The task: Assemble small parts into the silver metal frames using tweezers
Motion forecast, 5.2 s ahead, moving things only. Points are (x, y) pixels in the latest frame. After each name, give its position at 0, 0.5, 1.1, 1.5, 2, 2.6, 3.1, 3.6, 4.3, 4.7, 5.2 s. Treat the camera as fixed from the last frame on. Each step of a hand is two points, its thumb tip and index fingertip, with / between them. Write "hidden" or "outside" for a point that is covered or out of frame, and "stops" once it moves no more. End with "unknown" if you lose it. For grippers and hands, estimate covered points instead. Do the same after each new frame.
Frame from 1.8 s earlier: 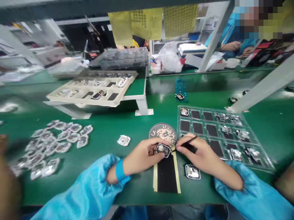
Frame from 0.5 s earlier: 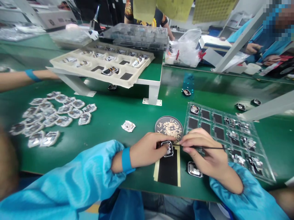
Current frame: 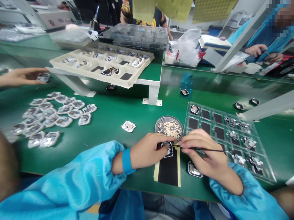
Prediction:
black tweezers: (200, 149) (202, 151) (198, 144) (220, 125) hidden hidden hidden (189, 127) (187, 128) (189, 130) (186, 131)
silver metal frame: (167, 149) (167, 149) (167, 147) (165, 139) (166, 142) (168, 141) (165, 139) (168, 130) (168, 132) (169, 132) (171, 137)
small circuit board: (233, 135) (233, 135) (233, 135) (233, 135) (233, 135) (233, 129) (233, 123) (172, 136) (170, 132) (170, 132) (171, 137)
left hand: (168, 146)/(180, 139) (166, 148)/(179, 140) (166, 146)/(179, 137) (171, 143)/(174, 132) (175, 141)/(173, 137) (170, 133)/(172, 133) (171, 131)/(170, 133) (169, 139)/(171, 122) (169, 137)/(171, 123) (171, 137)/(171, 124) (174, 139)/(175, 127)
right hand: (185, 148)/(182, 147) (186, 152)/(184, 150) (187, 147)/(185, 148) (214, 127)/(205, 133) (241, 125)/(240, 128) (233, 136)/(234, 133) (226, 124)/(226, 123) (177, 133)/(178, 137) (175, 131)/(175, 139) (174, 133)/(177, 137) (174, 137)/(175, 136)

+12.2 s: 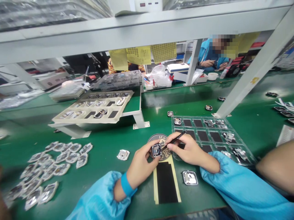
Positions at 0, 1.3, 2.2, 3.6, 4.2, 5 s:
black tweezers: (175, 139) (177, 148) (181, 156) hidden (181, 125) (170, 143)
silver metal frame: (156, 150) (161, 169) (162, 169) (159, 156) (157, 153) (156, 148)
small circuit board: (210, 122) (210, 122) (210, 122) (212, 120) (173, 125) (157, 149)
left hand: (159, 157)/(161, 141) (163, 166)/(165, 163) (164, 167)/(165, 161) (164, 155)/(160, 151) (164, 153)/(161, 147) (154, 147)/(158, 141)
right hand: (168, 145)/(167, 143) (172, 154)/(172, 153) (173, 162)/(170, 161) (209, 122)/(212, 120) (173, 128)/(173, 128) (160, 148)/(164, 153)

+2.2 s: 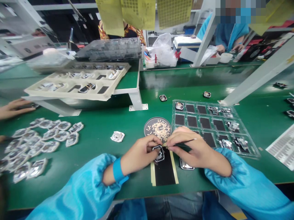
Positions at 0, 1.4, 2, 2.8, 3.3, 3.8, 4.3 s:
black tweezers: (182, 143) hidden (187, 108) (170, 128) (170, 126) (168, 129) (166, 131)
silver metal frame: (158, 153) (156, 141) (155, 138) (154, 133) stops
small circuit board: (214, 111) (218, 107) (177, 108) (155, 134) stops
left hand: (161, 152)/(162, 146) (163, 140)/(158, 136) (162, 138)/(159, 132) (151, 131)/(156, 125) (156, 137)/(157, 125) (159, 137)/(158, 128) (157, 136)/(156, 132)
right hand: (172, 148)/(168, 147) (214, 109)/(218, 107) (177, 111)/(176, 111) (158, 133)/(162, 138) (159, 131)/(163, 138) (157, 136)/(158, 133) (157, 135)/(158, 136)

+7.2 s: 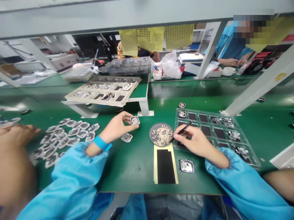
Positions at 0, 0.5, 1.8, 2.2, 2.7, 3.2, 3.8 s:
black tweezers: (181, 131) (178, 135) (186, 137) (187, 138) (187, 142) (183, 142) (183, 140)
silver metal frame: (135, 120) (160, 137) (154, 138) (154, 141) (153, 141) (154, 141) (155, 139)
left hand: (139, 125)/(134, 117) (164, 148)/(164, 133) (158, 141)/(158, 138) (160, 139)/(159, 137) (162, 141)/(160, 139) (162, 141)/(160, 138) (160, 137)/(161, 136)
right hand: (174, 135)/(174, 136) (171, 141)/(171, 140) (180, 140)/(179, 138) (180, 141)/(178, 139) (175, 143)/(172, 142) (172, 144)/(169, 142) (171, 144)/(170, 141)

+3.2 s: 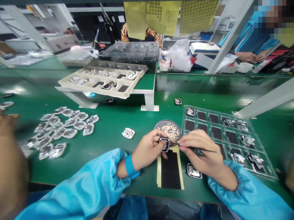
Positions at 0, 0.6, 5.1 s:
right hand: (183, 147)/(180, 146) (181, 147)/(181, 144) outside

